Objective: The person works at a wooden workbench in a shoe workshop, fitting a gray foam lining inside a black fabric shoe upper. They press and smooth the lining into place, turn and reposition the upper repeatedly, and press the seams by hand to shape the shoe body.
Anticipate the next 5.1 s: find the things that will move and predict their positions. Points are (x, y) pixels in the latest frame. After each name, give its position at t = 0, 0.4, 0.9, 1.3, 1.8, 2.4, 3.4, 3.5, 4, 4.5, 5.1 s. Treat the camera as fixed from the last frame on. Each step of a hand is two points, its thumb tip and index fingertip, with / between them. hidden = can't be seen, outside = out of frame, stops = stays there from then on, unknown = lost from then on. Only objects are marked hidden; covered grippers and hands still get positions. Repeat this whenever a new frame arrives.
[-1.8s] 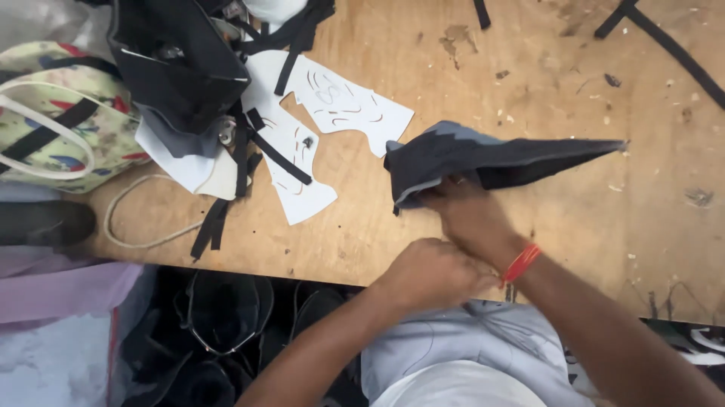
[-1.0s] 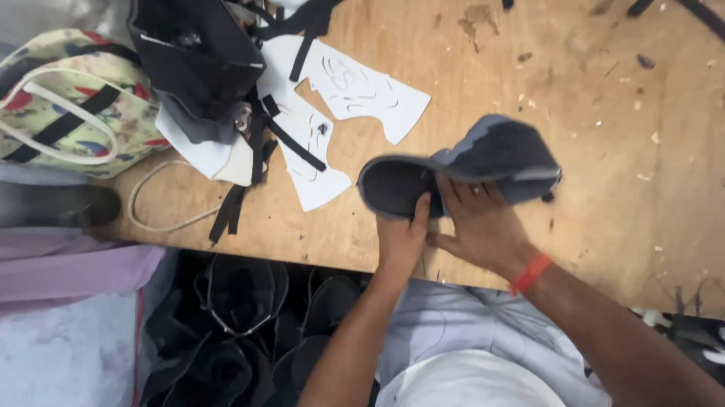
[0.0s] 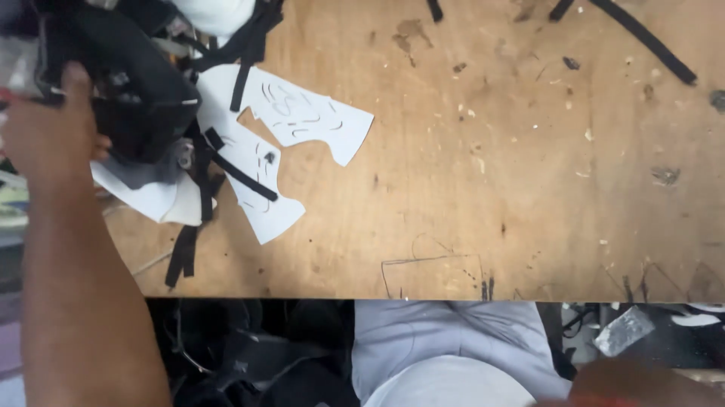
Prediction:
black shoe upper with gray lining: (122, 79) (211, 80) (451, 306) (468, 299) (418, 173) (398, 173) (435, 159) (433, 160) (417, 160) (449, 121) (453, 151)
left hand: (73, 78)/(12, 91) (171, 175)/(144, 154) (412, 268)/(377, 210) (364, 223)/(352, 159) (454, 309)/(455, 304) (416, 206)/(412, 175) (417, 229)/(417, 222) (420, 227)/(417, 219) (448, 208)/(435, 173) (449, 204)/(434, 171) (441, 194)/(439, 162)
right hand: outside/(517, 357) (429, 278)/(438, 202) (508, 288)/(473, 249) (560, 290)/(504, 258) (492, 197)/(491, 194) (390, 216)/(380, 197) (449, 190)/(454, 178) (444, 186)/(456, 173) (423, 177)/(421, 162) (444, 143)/(448, 135) (464, 178)/(454, 172)

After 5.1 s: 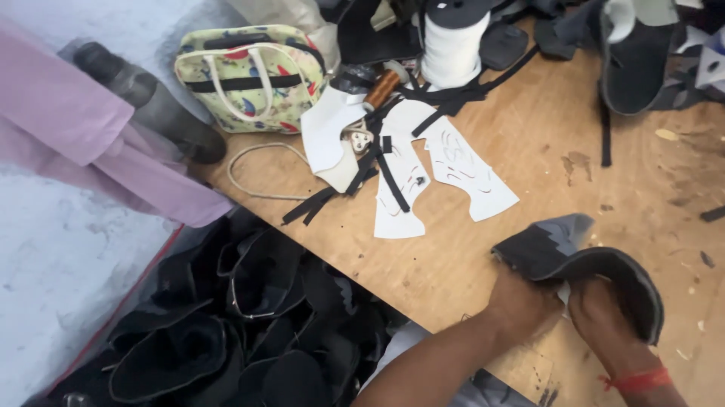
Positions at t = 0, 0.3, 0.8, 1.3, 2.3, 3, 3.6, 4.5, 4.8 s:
black shoe upper with gray lining: (580, 258) (569, 256) (590, 267) (548, 238) (551, 256) (566, 275) (584, 260) (536, 238) (514, 237)
left hand: (560, 285)/(570, 259) (565, 285)/(570, 265) (552, 321)/(551, 303) (524, 253)/(529, 249) (531, 279)/(535, 272) (520, 289)/(541, 266) (517, 308)/(542, 291) (526, 270)/(541, 255) (501, 250)/(519, 231)
right hand: (574, 286)/(565, 277) (567, 296)/(557, 279) (563, 296)/(568, 298) (553, 314)/(548, 285) (559, 310)/(556, 274) (549, 306)/(562, 260) (578, 280)/(577, 267) (523, 289)/(528, 269) (532, 269)/(528, 260)

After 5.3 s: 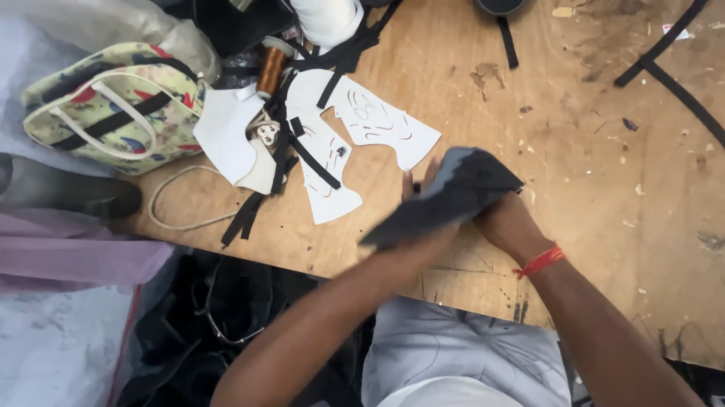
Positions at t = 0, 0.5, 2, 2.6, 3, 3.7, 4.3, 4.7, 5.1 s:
black shoe upper with gray lining: (451, 197) (466, 197) (458, 200) (456, 213) (458, 202) (468, 206) (469, 185) (526, 235) (525, 211)
left hand: (459, 214)/(469, 185) (478, 213)/(485, 187) (454, 217)/(453, 199) (456, 225)/(453, 193) (445, 223)/(455, 197) (478, 284)/(468, 250) (476, 219)/(458, 180) (491, 248)/(500, 205) (475, 219)/(475, 208)
right hand: (473, 204)/(462, 184) (500, 206)/(490, 181) (479, 227)/(475, 221) (462, 265)/(475, 229) (453, 254)/(464, 223) (461, 236)/(444, 210) (488, 220)/(471, 201) (460, 301)/(454, 289) (506, 215)/(500, 194)

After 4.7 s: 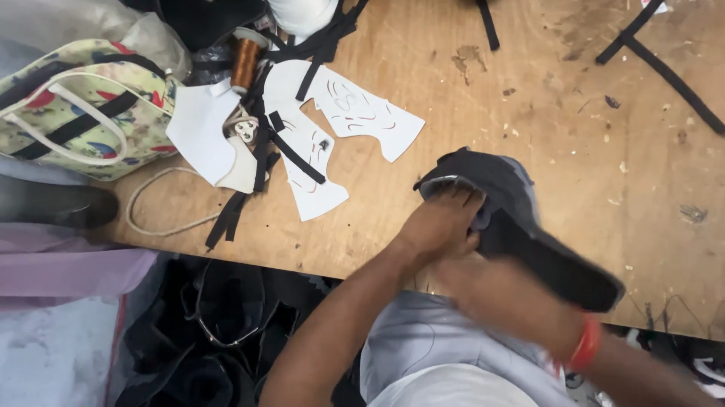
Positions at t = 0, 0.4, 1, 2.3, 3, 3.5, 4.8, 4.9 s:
black shoe upper with gray lining: (510, 220) (506, 197) (506, 186) (497, 198) (499, 198) (498, 195) hidden hidden
left hand: (476, 236)/(482, 192) (458, 208)/(457, 198) (456, 216)/(446, 212) (479, 249)/(458, 213) (475, 280)/(468, 219) (479, 282)/(476, 239) outside outside
right hand: (451, 294)/(444, 282) (488, 202)/(480, 182) (485, 187)/(478, 175) (485, 211)/(475, 189) (466, 211)/(453, 188) (461, 213)/(447, 201) unknown

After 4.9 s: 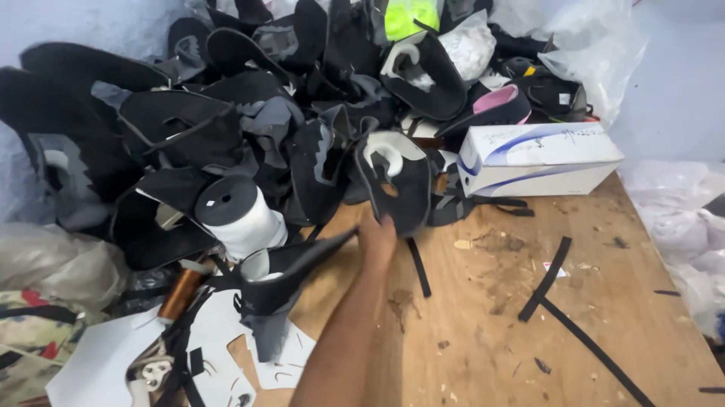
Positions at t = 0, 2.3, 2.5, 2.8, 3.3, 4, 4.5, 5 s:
black shoe upper with gray lining: (395, 181) outside outside outside outside outside outside outside
black shoe upper with gray logo and lining flap: (283, 283) (302, 272) stops

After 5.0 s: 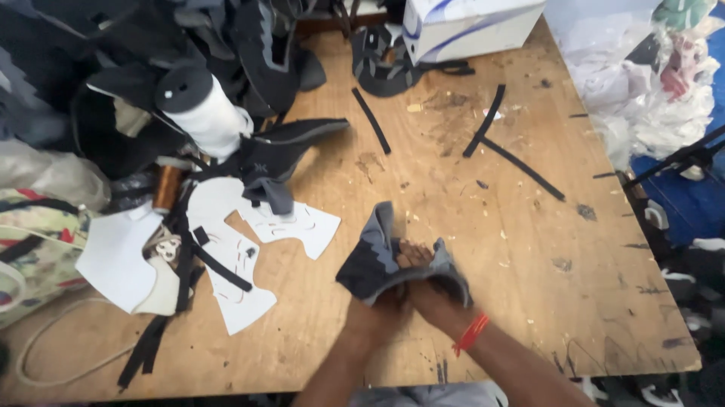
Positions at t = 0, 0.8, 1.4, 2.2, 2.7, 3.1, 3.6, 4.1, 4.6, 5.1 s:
black shoe upper with gray lining: (399, 266) (387, 247) (393, 281) (407, 267) (413, 272) (413, 264) (350, 277) (363, 292) (373, 282) (370, 273)
left hand: (411, 309)/(407, 283) (372, 280)/(377, 264) (378, 315)/(377, 292) (405, 279)/(404, 244) (394, 334)/(396, 332) (401, 314)/(404, 299) (361, 279)/(361, 266) (373, 306)/(370, 269) (387, 286)/(386, 270) (377, 273)/(383, 255)
right hand: (408, 274)/(401, 258) (419, 309)/(401, 290) (401, 295)/(388, 286) (421, 285)/(405, 262) (425, 275)/(422, 270) (408, 277)/(399, 260) (390, 296)/(377, 277) (393, 296)/(380, 273) (403, 282)/(396, 269) (400, 297)/(400, 293)

